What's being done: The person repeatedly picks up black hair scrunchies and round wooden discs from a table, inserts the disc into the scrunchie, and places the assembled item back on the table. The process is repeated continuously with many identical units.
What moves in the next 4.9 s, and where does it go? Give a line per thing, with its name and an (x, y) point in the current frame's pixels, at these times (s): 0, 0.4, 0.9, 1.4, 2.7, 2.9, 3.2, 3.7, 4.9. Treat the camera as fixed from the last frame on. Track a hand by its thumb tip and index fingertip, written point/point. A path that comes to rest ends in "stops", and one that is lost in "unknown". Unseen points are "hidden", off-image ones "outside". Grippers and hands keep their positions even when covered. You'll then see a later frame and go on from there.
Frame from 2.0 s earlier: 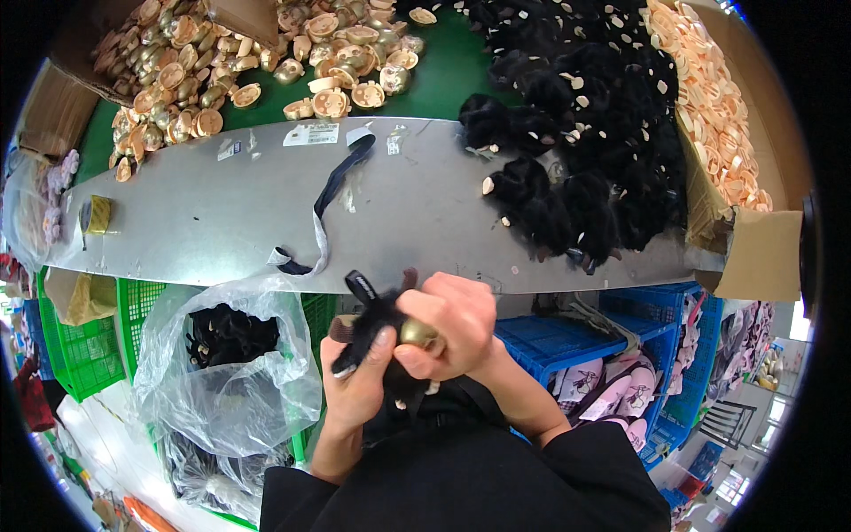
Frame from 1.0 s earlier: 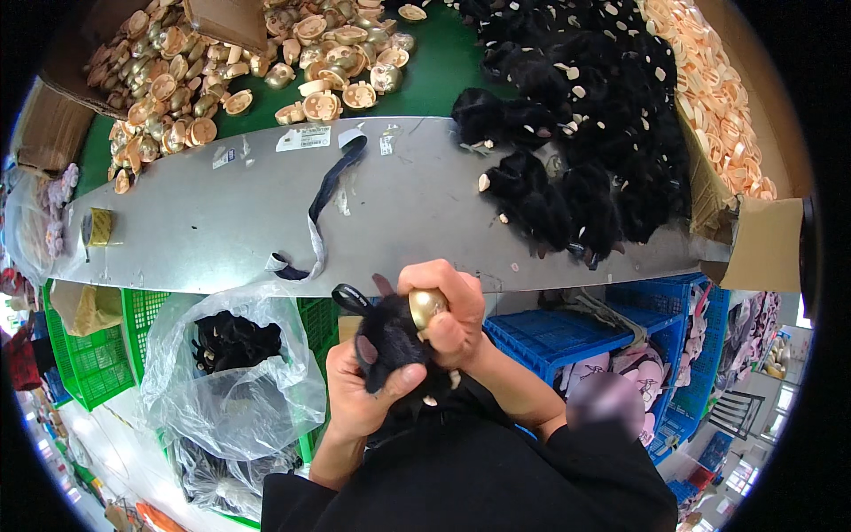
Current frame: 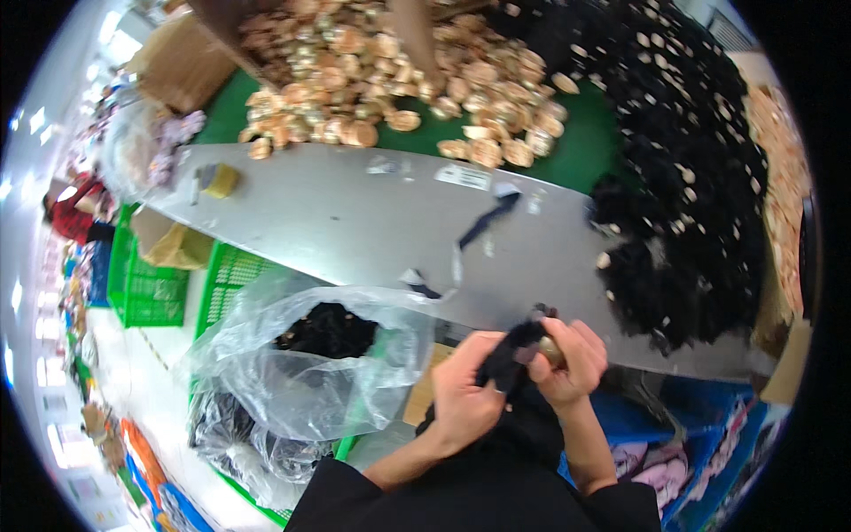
black furry plush piece: (513, 356) (499, 349) (506, 372) (505, 375) (485, 357) (437, 378) (442, 372) (504, 348) (499, 364)
gold domed plastic shell: (548, 351) (539, 363) (526, 378) hidden hidden hidden hidden hidden hidden
left hand: (513, 360)/(512, 344) (511, 362)/(502, 343) (507, 384)/(509, 355) (493, 376)/(493, 359) (477, 358)/(457, 362) (462, 386)/(428, 376) (457, 378)/(427, 361) (498, 378)/(489, 329) (514, 364)/(506, 347)
right hand: (525, 352)/(545, 320) (522, 343)/(525, 321) (536, 397)/(512, 350) (487, 408)/(518, 366) (475, 376)/(503, 353) (447, 404)/(457, 391) (458, 401)/(462, 388) (514, 372)/(528, 359) (512, 376)/(522, 339)

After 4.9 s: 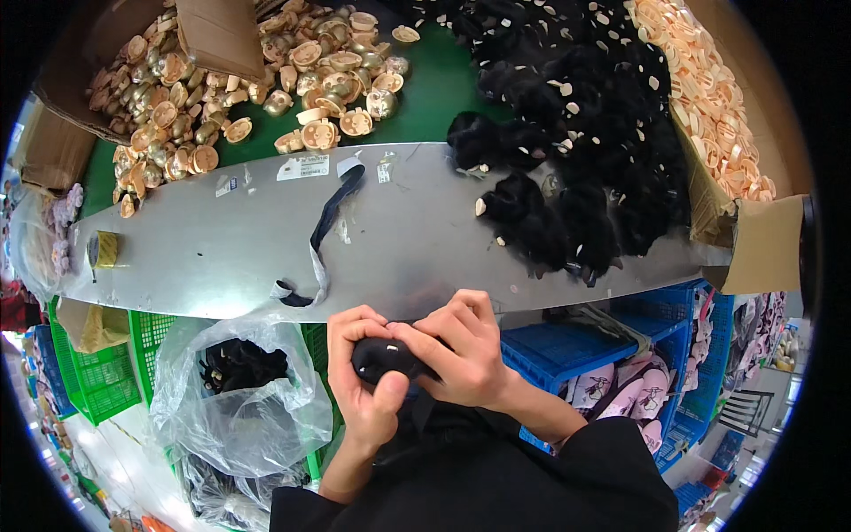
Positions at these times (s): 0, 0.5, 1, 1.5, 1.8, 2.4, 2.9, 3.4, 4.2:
black furry plush piece: (386, 359) (387, 366) (423, 358) (422, 342) (393, 360) (396, 365) (390, 353) (365, 371) (380, 372)
beige slotted round disc: hidden hidden hidden hidden hidden (438, 366) (441, 366) (393, 357) (410, 376)
left hand: (396, 357)/(385, 340) (404, 364)/(384, 345) (444, 386)/(407, 322) (432, 355)/(404, 338) (402, 368)/(383, 351) (416, 371)/(410, 347) (406, 364)/(393, 341) (406, 365)/(385, 345) (400, 366)/(381, 349)
right hand: (413, 362)/(400, 326) (410, 372)/(397, 333) (434, 379)/(443, 349) (662, 160)/(673, 148) (683, 130)/(685, 131) (416, 309)/(424, 324) (414, 391)/(421, 351) (392, 368)/(394, 341) (398, 318)/(409, 349)

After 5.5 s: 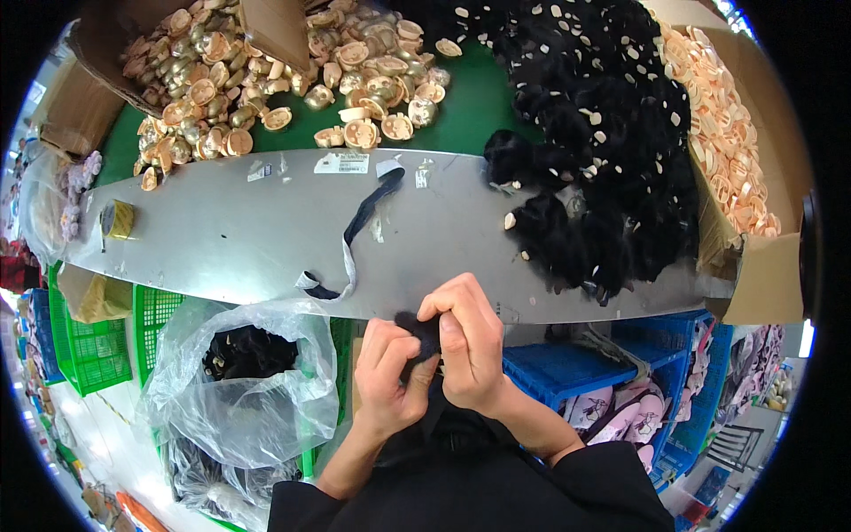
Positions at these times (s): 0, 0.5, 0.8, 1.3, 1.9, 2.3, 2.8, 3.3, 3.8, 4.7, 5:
black furry plush piece: (419, 339) (315, 410) hidden hidden hidden hidden hidden hidden hidden hidden hidden
gold domed plastic shell: (328, 137) (328, 137) (333, 132) (343, 122) (458, 156) (532, 187) (512, 300) (493, 333) (462, 346) (454, 345) (458, 351)
black furry plush piece: (527, 160) (527, 160) (527, 160) (527, 160) (527, 160) (516, 159) (442, 302) (405, 373) (394, 366) (388, 345) (391, 359)
left hand: (439, 354)/(420, 351) (309, 424)/(288, 425) (238, 373)/(219, 368) (240, 370)/(231, 354) (418, 382)/(411, 388) (408, 353)/(411, 363) (439, 361)/(426, 311) (410, 364)/(399, 348) (365, 390)/(362, 327) (401, 357)/(387, 326) (371, 366)/(365, 328)
right hand: (444, 316)/(431, 314) (371, 196)/(374, 198) (321, 141)/(328, 120) (347, 150)/(353, 127) (519, 184)/(533, 157) (519, 183)/(521, 173) (480, 296)/(472, 292) (458, 345)/(462, 312) (423, 348)/(426, 347) (411, 341)/(412, 346) (412, 355)/(418, 355)

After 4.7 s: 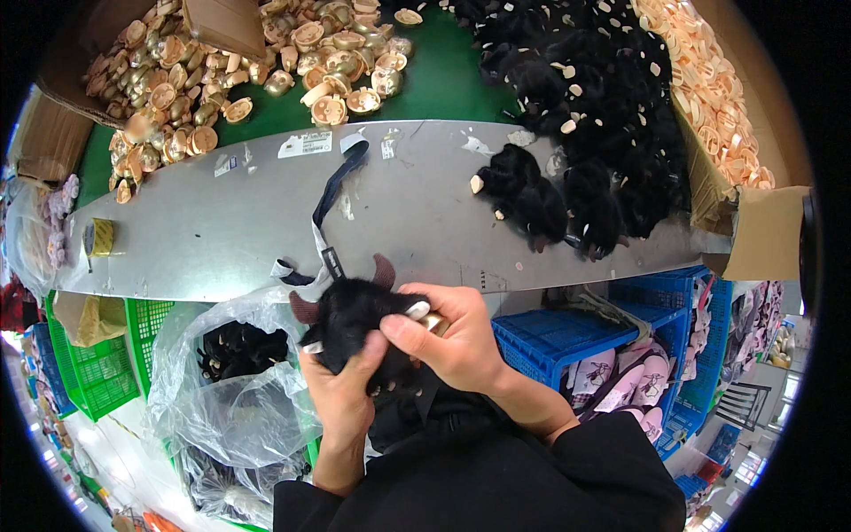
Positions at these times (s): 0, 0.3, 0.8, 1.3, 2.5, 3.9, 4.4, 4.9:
gold domed plastic shell: (433, 323) (438, 330) (435, 341) (446, 318) (406, 335) (434, 305) (425, 308) (426, 342)
black furry plush piece: (362, 330) (368, 345) (369, 373) (346, 353) (359, 345) (406, 359) (419, 367) (375, 330)
left hand: (379, 341)/(363, 310) (350, 354)/(341, 314) (373, 399)/(355, 341) (359, 347)/(340, 316) (381, 354)/(367, 339) (370, 356)/(389, 315) (430, 395)/(430, 349) (383, 345)/(377, 317)
right hand: (386, 324)/(390, 328) (389, 339)/(396, 337) (389, 351)/(399, 342) (431, 321)/(417, 292) (377, 351)/(395, 295) (408, 321)/(411, 302) (400, 324)/(403, 303) (410, 367)/(409, 316)

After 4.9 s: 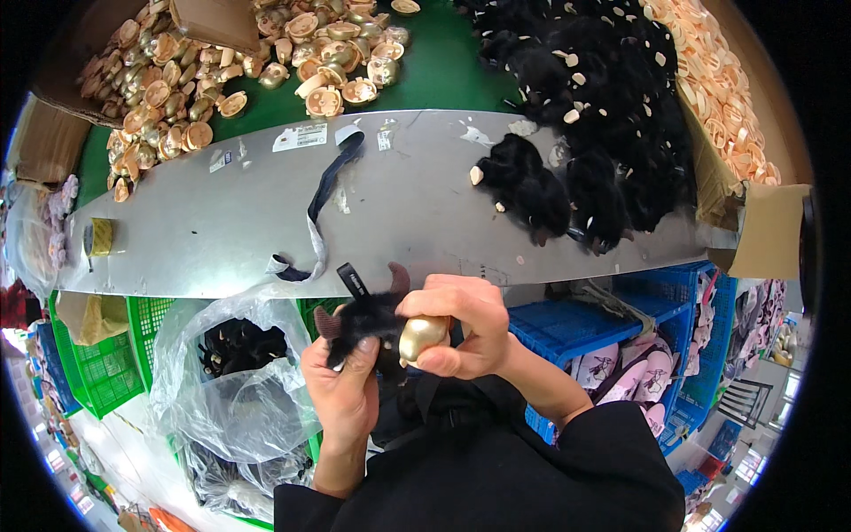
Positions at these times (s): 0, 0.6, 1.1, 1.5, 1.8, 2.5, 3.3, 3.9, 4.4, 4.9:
gold domed plastic shell: (423, 338) (422, 323) (418, 308) (410, 332) (419, 339) (401, 339) (387, 367) hidden hidden hidden
black furry plush piece: (370, 326) (376, 329) (380, 318) (371, 325) (377, 335) (364, 331) (382, 351) (386, 351) (363, 360) (353, 360)
left hand: (380, 340)/(373, 311) (378, 335)/(378, 315) (393, 324)/(382, 314) (405, 344)/(375, 323) (403, 357)/(388, 331) (374, 349)/(372, 313) (364, 350)/(365, 328) (367, 347)/(363, 326) (366, 339)/(347, 330) (346, 347)/(342, 341)
right hand: (407, 364)/(405, 311) (401, 349)/(413, 291) (390, 318)/(411, 272) (409, 341)/(406, 282) (430, 362)/(394, 294) (411, 365)/(382, 311) (376, 386)/(391, 351) (374, 387)/(408, 356) (352, 389)/(394, 370) (359, 391)/(367, 344)

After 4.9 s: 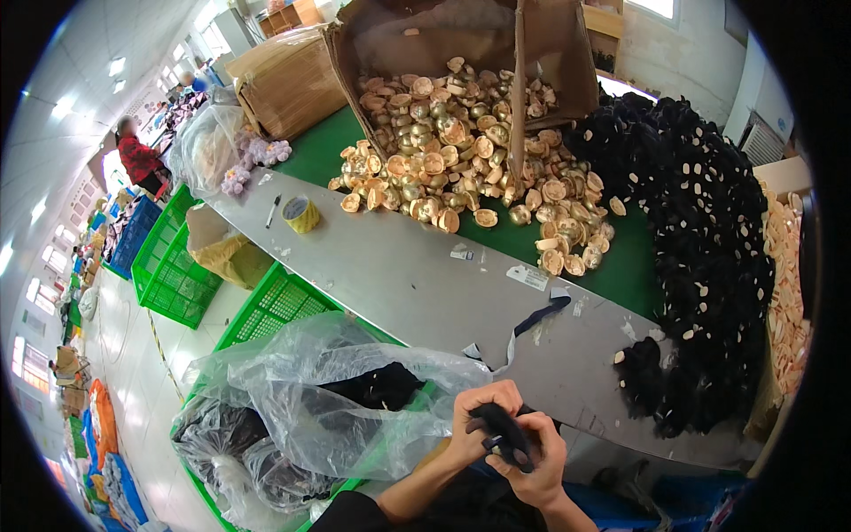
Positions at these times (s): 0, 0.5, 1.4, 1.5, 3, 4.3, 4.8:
black furry plush piece: (503, 432) (517, 463) (525, 433) (528, 434) (544, 409) (525, 447) (532, 450)
left hand: (514, 420)/(503, 417) (511, 460)/(522, 442) (532, 451)/(499, 415) (534, 453)/(504, 416) (541, 420)/(531, 402) (536, 461)/(548, 444) (550, 462)/(552, 437)
right hand: (486, 456)/(515, 428) (495, 477)/(515, 463) (517, 463)/(534, 450) (526, 464)/(537, 452) (769, 327)/(779, 322) (566, 464)/(574, 431) (570, 457)/(577, 429)

